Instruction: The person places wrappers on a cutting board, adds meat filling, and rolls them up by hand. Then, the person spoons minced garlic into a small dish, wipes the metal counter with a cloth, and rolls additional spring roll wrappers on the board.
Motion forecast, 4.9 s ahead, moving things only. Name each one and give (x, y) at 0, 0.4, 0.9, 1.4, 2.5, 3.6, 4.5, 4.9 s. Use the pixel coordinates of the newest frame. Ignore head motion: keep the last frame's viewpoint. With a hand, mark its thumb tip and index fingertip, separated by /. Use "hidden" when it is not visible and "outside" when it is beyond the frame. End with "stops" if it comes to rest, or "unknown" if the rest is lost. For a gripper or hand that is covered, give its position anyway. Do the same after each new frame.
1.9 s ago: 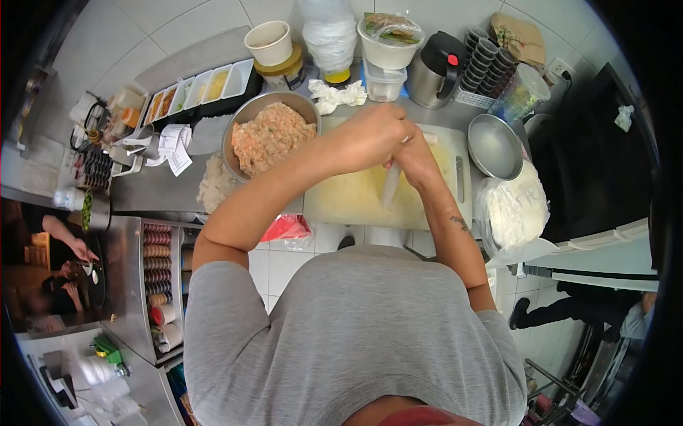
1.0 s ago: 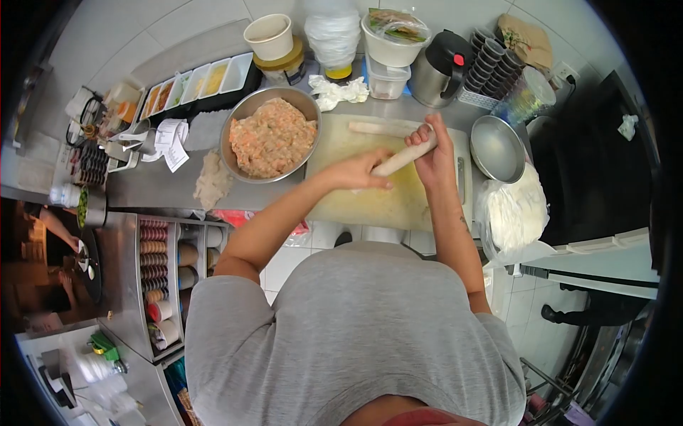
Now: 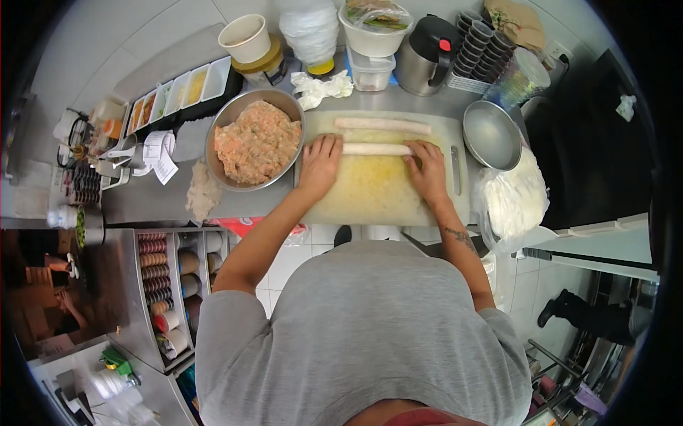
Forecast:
rolled spring roll: (367, 149) (372, 148) (371, 144) (371, 147) (378, 134) (389, 134) (384, 134) (384, 134)
left hand: (333, 158)/(341, 134) (478, 175)/(490, 151) (492, 157)/(498, 143) (385, 145)/(396, 126) (342, 137)/(339, 124) (352, 138)/(344, 117) (224, 150)/(220, 137) (311, 123)/(313, 111)
right hand: (406, 159)/(408, 142) (400, 159)/(401, 141) (399, 153)/(398, 137) (404, 157)/(412, 126) (413, 147)/(416, 132) (424, 145)/(434, 131) (438, 165)/(444, 148) (414, 161)/(414, 143)

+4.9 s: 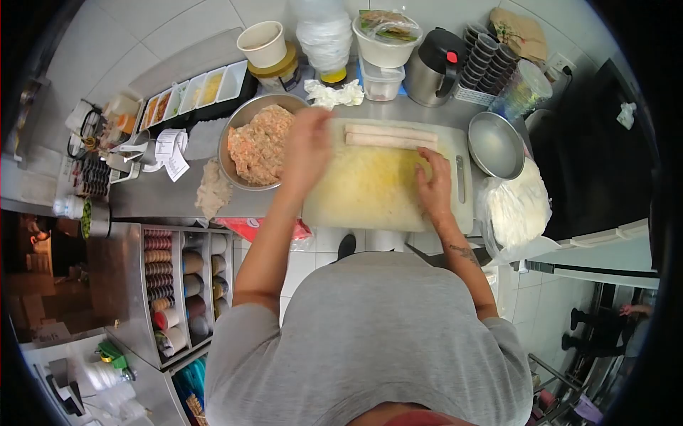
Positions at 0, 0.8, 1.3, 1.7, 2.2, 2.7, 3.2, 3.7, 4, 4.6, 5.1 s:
small crumpled white paper towel: (350, 95) (466, 167) (467, 170) (471, 173) (464, 157) (463, 162) (473, 195) (475, 197) (478, 189) hidden hidden
large crumpled white paper towel: (320, 94) (320, 94) (320, 94) (320, 94) (320, 94) (320, 94) (342, 89) (465, 149) (469, 169) (469, 174) (464, 183)
left hand: (325, 126)/(327, 114) (453, 160)/(459, 157) (456, 176)/(459, 164) (462, 170)/(462, 162) (456, 155)/(456, 147) (399, 104)/(396, 103) (348, 93)/(345, 87) (464, 170)/(469, 164) (464, 168)/(464, 157) (466, 166)/(460, 155) (462, 166)/(457, 154)
right hand: (421, 168)/(421, 150) (468, 174)/(472, 166) (463, 183)/(474, 169) (463, 193)/(478, 178) (469, 191)/(481, 177) (459, 173)/(463, 160) (471, 202)/(477, 207) (468, 205)/(477, 203) (475, 192)/(482, 183) (477, 180)/(477, 175) (478, 185)/(481, 182)

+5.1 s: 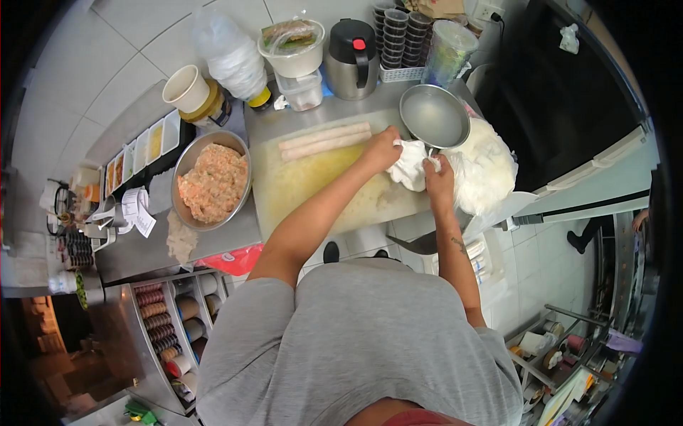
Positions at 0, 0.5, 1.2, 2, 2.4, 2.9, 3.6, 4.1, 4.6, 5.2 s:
large crumpled white paper towel: (411, 164) (408, 151) (407, 154) (391, 136) (389, 141) (402, 145) stops
left hand: (403, 148)/(396, 138) (388, 131)/(387, 120) (396, 137)/(397, 134) (357, 183)/(364, 168) (274, 230)/(276, 218) (353, 233)/(362, 228) (440, 191)/(442, 183) (443, 196)/(451, 186) (459, 185)/(458, 167) (445, 169)/(451, 168)
right hand: (426, 162)/(430, 158) (402, 170)/(401, 157) (414, 169)/(417, 148) (403, 159)/(401, 153) (401, 160)/(403, 145) (472, 185)/(470, 178) (468, 192)/(475, 186) (472, 181)/(476, 180) (476, 177)/(479, 176) (499, 162)/(484, 159)

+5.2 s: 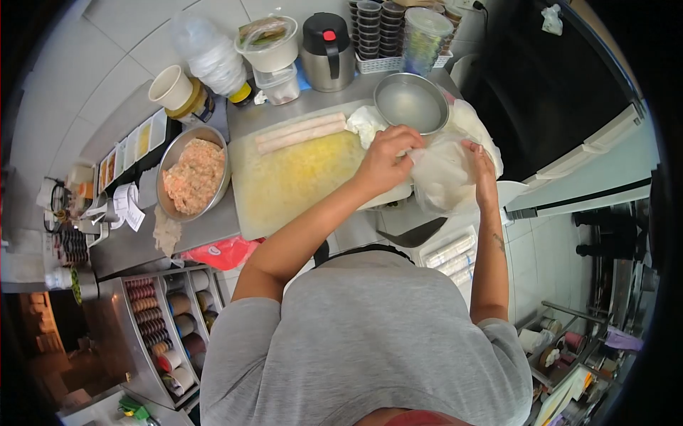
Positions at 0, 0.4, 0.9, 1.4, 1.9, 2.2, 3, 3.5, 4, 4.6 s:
thin spring roll wrapper sheet: (441, 174) (410, 137) (402, 128) (391, 114) (366, 168) (360, 174) (299, 174) (299, 172) (296, 171) (298, 182)
plastic bag of spring roll wrappers: (459, 154) (454, 161) (455, 166) (452, 162) (449, 161) (445, 160) (451, 161) stops
left hand: (413, 152)/(420, 151) (375, 104)/(381, 103) (348, 88)/(362, 81) (312, 80)/(326, 68) (308, 154)/(322, 140) (385, 159)/(386, 151) (303, 138)/(299, 135) (298, 199)/(294, 194) (291, 195)/(292, 191) (294, 164)/(291, 156)
right hand: (478, 147)/(463, 144) (462, 151)/(459, 144) (451, 171)/(453, 156) (483, 157)/(476, 149) (463, 151)/(461, 148) (452, 155)/(455, 144) (470, 154)/(484, 125) (341, 184)/(328, 163) (312, 174)/(311, 170) (296, 158)/(304, 156)

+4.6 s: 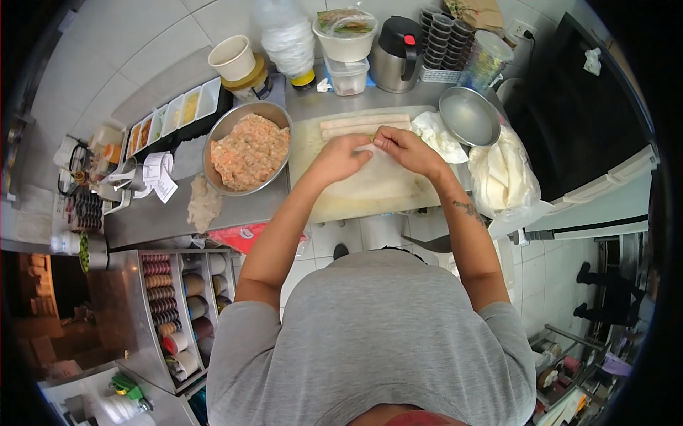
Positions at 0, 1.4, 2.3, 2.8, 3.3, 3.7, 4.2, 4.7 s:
left hand: (371, 153)/(366, 145) (323, 167)/(318, 162) (332, 162)/(327, 160) (334, 180)/(330, 168) (330, 183)/(321, 174) (328, 167)/(324, 155) (407, 139)/(416, 131) (469, 118)/(472, 117)
right hand: (374, 148)/(379, 147) (409, 151)/(410, 147) (408, 164)/(408, 146) (424, 186)/(423, 155) (431, 199)/(431, 165) (401, 185)/(396, 169) (402, 183)/(402, 165) (402, 181)/(404, 165)

